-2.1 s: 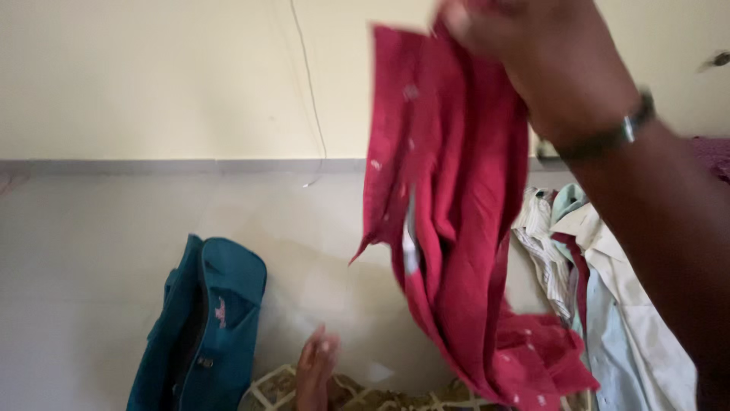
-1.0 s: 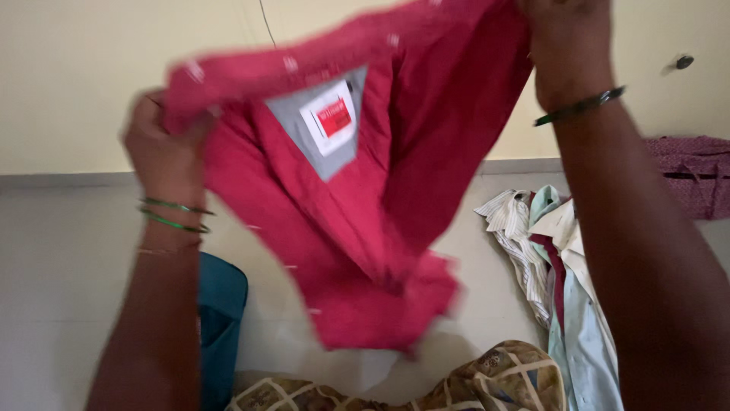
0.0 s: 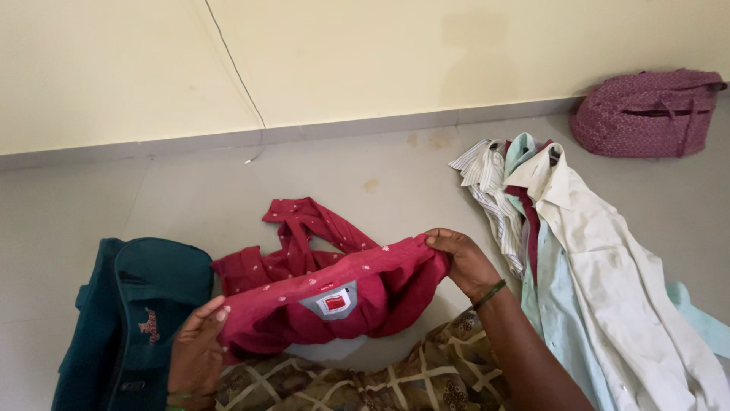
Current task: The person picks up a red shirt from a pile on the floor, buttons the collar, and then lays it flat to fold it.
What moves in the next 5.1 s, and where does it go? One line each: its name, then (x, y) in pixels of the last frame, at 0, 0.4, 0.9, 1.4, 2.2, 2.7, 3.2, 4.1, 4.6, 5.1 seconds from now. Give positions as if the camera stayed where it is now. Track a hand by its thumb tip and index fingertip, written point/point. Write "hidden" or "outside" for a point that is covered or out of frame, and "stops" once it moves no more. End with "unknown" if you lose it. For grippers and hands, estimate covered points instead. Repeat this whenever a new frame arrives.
red patterned shirt: (328, 285) (319, 281) (305, 278) (308, 275) stops
left hand: (221, 314)/(223, 299) (281, 308)/(270, 295) (341, 318)/(339, 304) (352, 321)/(349, 317) (349, 318)/(348, 320) stops
right hand: (430, 238)/(424, 240) (411, 257)/(411, 260) (356, 306)/(353, 306) (358, 312)/(356, 309) (359, 308)/(356, 306) (356, 311)/(360, 305) (356, 309)/(359, 303) (358, 314)/(356, 313) (359, 317)/(358, 316) (351, 317)/(354, 309)

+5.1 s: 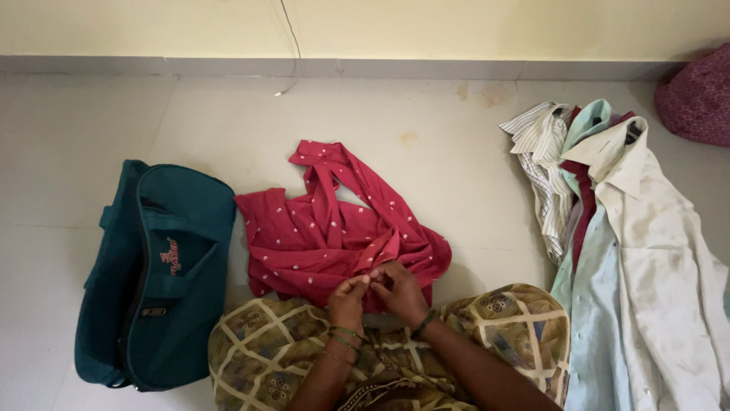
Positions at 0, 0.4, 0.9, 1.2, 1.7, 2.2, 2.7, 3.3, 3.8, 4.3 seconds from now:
left hand: (365, 278)/(368, 277) (361, 276)/(363, 275) (363, 277)/(356, 279) (372, 285)/(363, 278) (370, 288)/(362, 269) (348, 259)/(346, 258) (346, 246)/(341, 245) (343, 252)/(340, 247) (351, 275)/(344, 262) (355, 271)/(346, 258)
right hand: (372, 281)/(377, 273) (373, 281)/(375, 274) (376, 279)/(375, 275) (377, 276)/(377, 277) (375, 279)/(375, 288) (362, 294)/(368, 269) (370, 285)/(370, 264) (381, 265)/(382, 267) (385, 261)/(386, 267) (379, 268)/(382, 274)

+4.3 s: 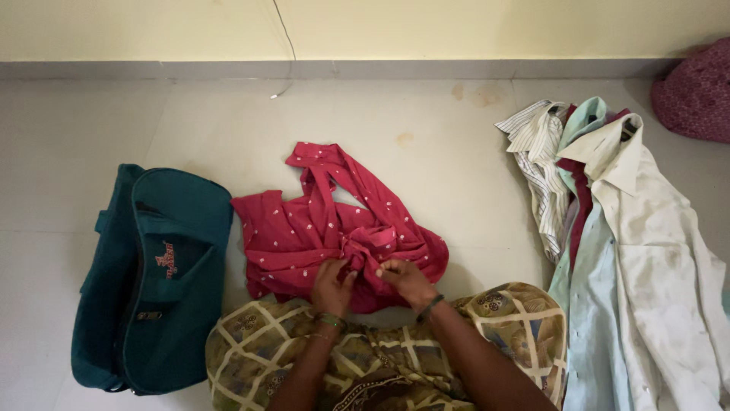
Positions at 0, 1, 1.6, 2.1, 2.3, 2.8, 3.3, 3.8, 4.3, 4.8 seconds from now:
left hand: (353, 273)/(344, 260) (359, 285)/(361, 286) (364, 286)/(366, 290) (363, 286)/(365, 290) (360, 285)/(362, 288) (360, 284)/(363, 289) (359, 284)/(367, 293) (362, 284)/(365, 294) (356, 282)/(359, 292) (364, 284)/(368, 290)
right hand: (377, 269)/(380, 276) (370, 289)/(375, 282) (377, 285)/(374, 285) (376, 284)/(373, 284) (374, 284)/(372, 284) (376, 287)/(372, 282) (369, 292)/(371, 285) (369, 292)/(372, 282) (366, 293)/(366, 285) (376, 284)/(372, 281)

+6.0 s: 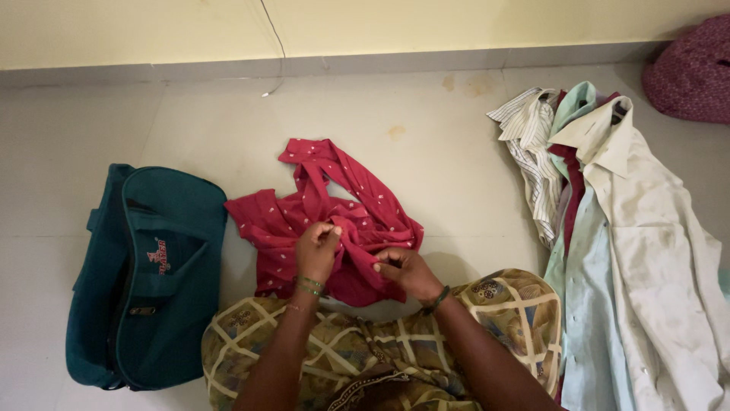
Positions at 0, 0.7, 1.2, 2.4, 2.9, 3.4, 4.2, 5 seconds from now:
left hand: (338, 228)/(335, 231) (360, 215)/(358, 217) (331, 238)/(332, 230) (330, 259)/(330, 255) (328, 262)/(329, 258) (329, 279)/(325, 278) (355, 288)/(349, 293) (354, 287)/(343, 294)
right hand: (375, 269)/(373, 265) (391, 256)/(389, 253) (391, 255)/(388, 252) (385, 259)/(383, 257) (382, 262)/(382, 260) (373, 281)/(371, 278) (365, 284)/(365, 284) (364, 286)/(363, 281)

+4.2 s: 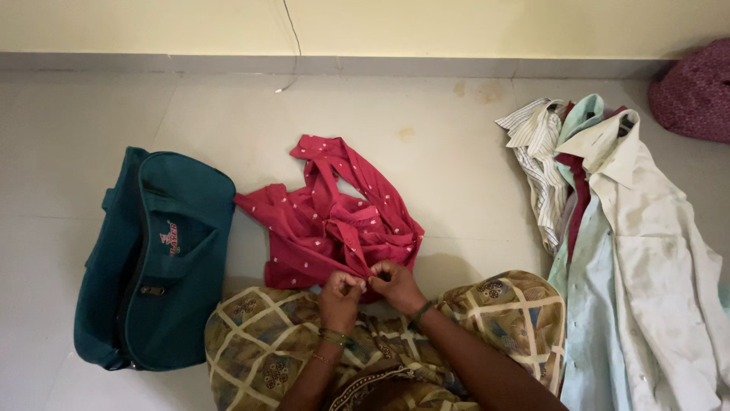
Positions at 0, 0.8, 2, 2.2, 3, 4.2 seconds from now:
left hand: (361, 282)/(355, 286) (361, 281)/(349, 286) (362, 276)/(350, 281) (362, 275)/(353, 277) (368, 274)/(362, 268) (353, 265)/(354, 260)

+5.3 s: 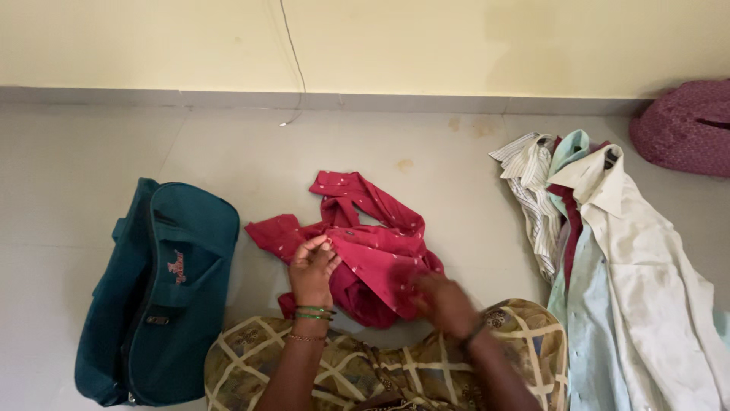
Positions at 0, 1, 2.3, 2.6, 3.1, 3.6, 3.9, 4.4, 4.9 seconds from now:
left hand: (328, 245)/(325, 239) (332, 278)/(328, 269) (362, 299)/(362, 297) stops
right hand: (413, 305)/(409, 280) (388, 281)/(391, 280) (371, 299)/(373, 294) (372, 298)/(371, 296) (372, 298)/(371, 297) (373, 298)/(371, 295) (372, 299)/(371, 297) (372, 298)/(374, 295) (371, 299)/(375, 290)

